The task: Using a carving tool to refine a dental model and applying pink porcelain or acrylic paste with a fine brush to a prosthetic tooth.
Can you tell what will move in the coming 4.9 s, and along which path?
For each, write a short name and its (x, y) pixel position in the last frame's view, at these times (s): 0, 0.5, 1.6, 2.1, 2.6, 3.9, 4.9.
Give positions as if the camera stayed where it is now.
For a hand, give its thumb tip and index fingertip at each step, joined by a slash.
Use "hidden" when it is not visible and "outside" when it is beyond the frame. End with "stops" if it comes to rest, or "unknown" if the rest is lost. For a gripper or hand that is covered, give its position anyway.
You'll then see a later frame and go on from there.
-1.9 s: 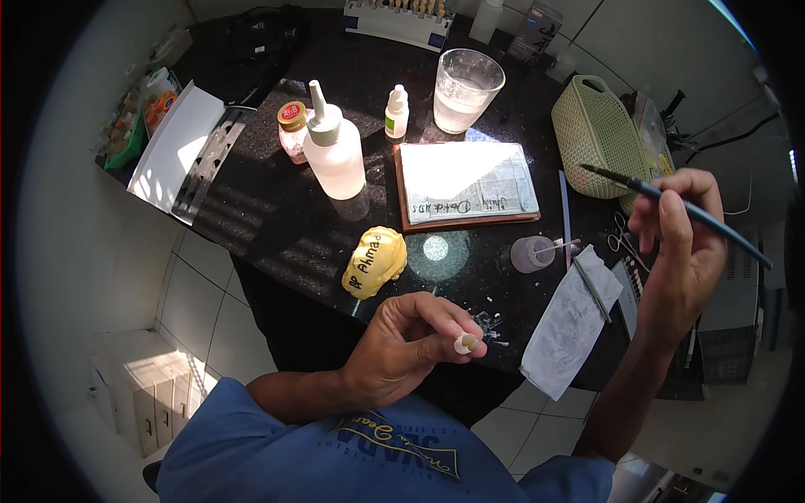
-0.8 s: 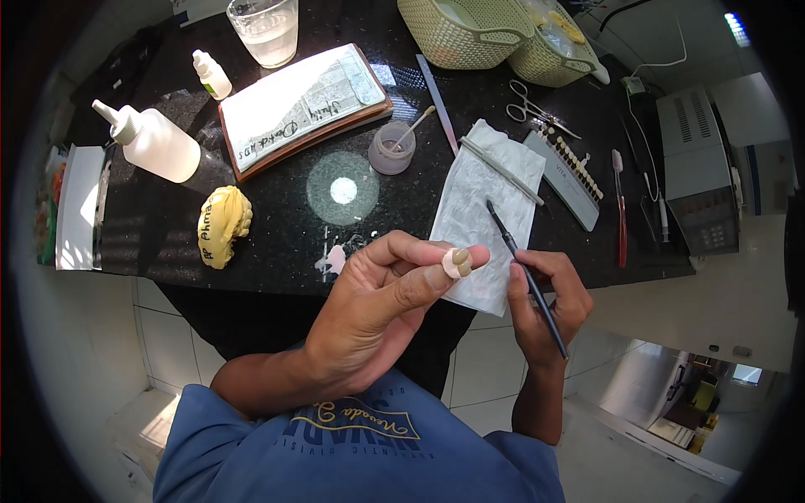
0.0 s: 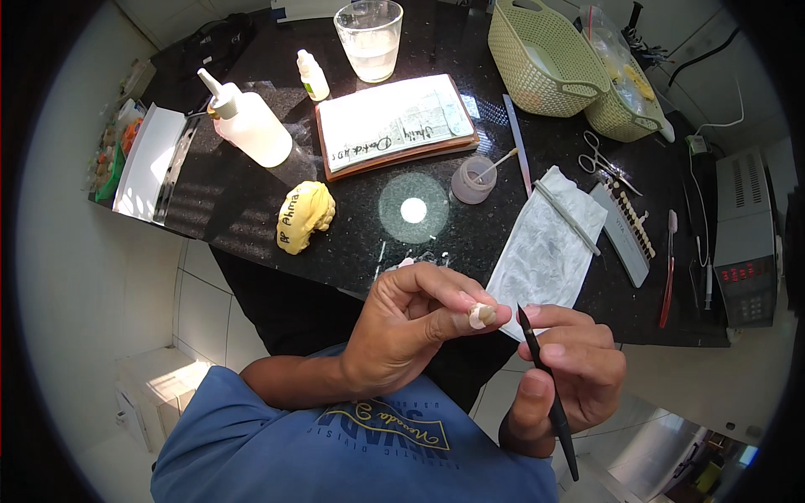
small dental model with prosthetic teeth: (483, 316) (456, 313) (436, 305) (439, 305) (447, 308) (454, 310) (454, 312)
fine black-handled brush: (550, 391) (524, 404) (501, 396) (502, 400) (503, 396) (475, 402) (483, 401)
left hand: (466, 321)/(461, 305) (438, 316)/(432, 303) (419, 311)/(416, 299) (420, 310)/(417, 299) (432, 316)/(420, 296) (439, 321)/(422, 303) (438, 325)/(424, 305)
right hand: (516, 366)/(552, 350) (473, 377)/(520, 359) (467, 364)/(483, 348) (470, 365)/(487, 348) (465, 374)/(502, 353) (440, 377)/(475, 372) (442, 376)/(481, 369)

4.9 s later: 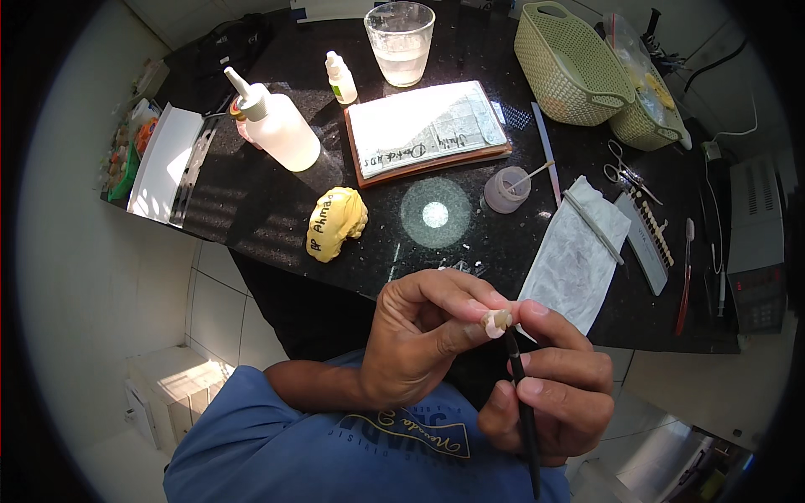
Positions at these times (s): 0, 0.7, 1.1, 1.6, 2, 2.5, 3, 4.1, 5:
small dental model with prosthetic teeth: (497, 323) (499, 334) (499, 328) (499, 336) (501, 335) (500, 334) (503, 336) hidden (494, 282)
fine black-handled brush: (525, 409) (533, 418) (534, 409) (547, 404) (552, 397) (544, 404) (546, 404) (543, 407) (686, 297)
left hand: (480, 335)/(469, 317) (475, 338)/(474, 328) (475, 333)/(475, 323) (475, 332)/(466, 328) (474, 337)/(480, 328) (477, 335)/(471, 335) (478, 338)/(473, 339) unknown
right hand: (484, 385)/(525, 378) (484, 396)/(530, 384) (487, 387)/(535, 379) (506, 396)/(550, 378) (514, 386)/(559, 367) (501, 391)/(544, 375) (498, 394)/(544, 377) (499, 390)/(544, 374) (640, 280)/(653, 252)

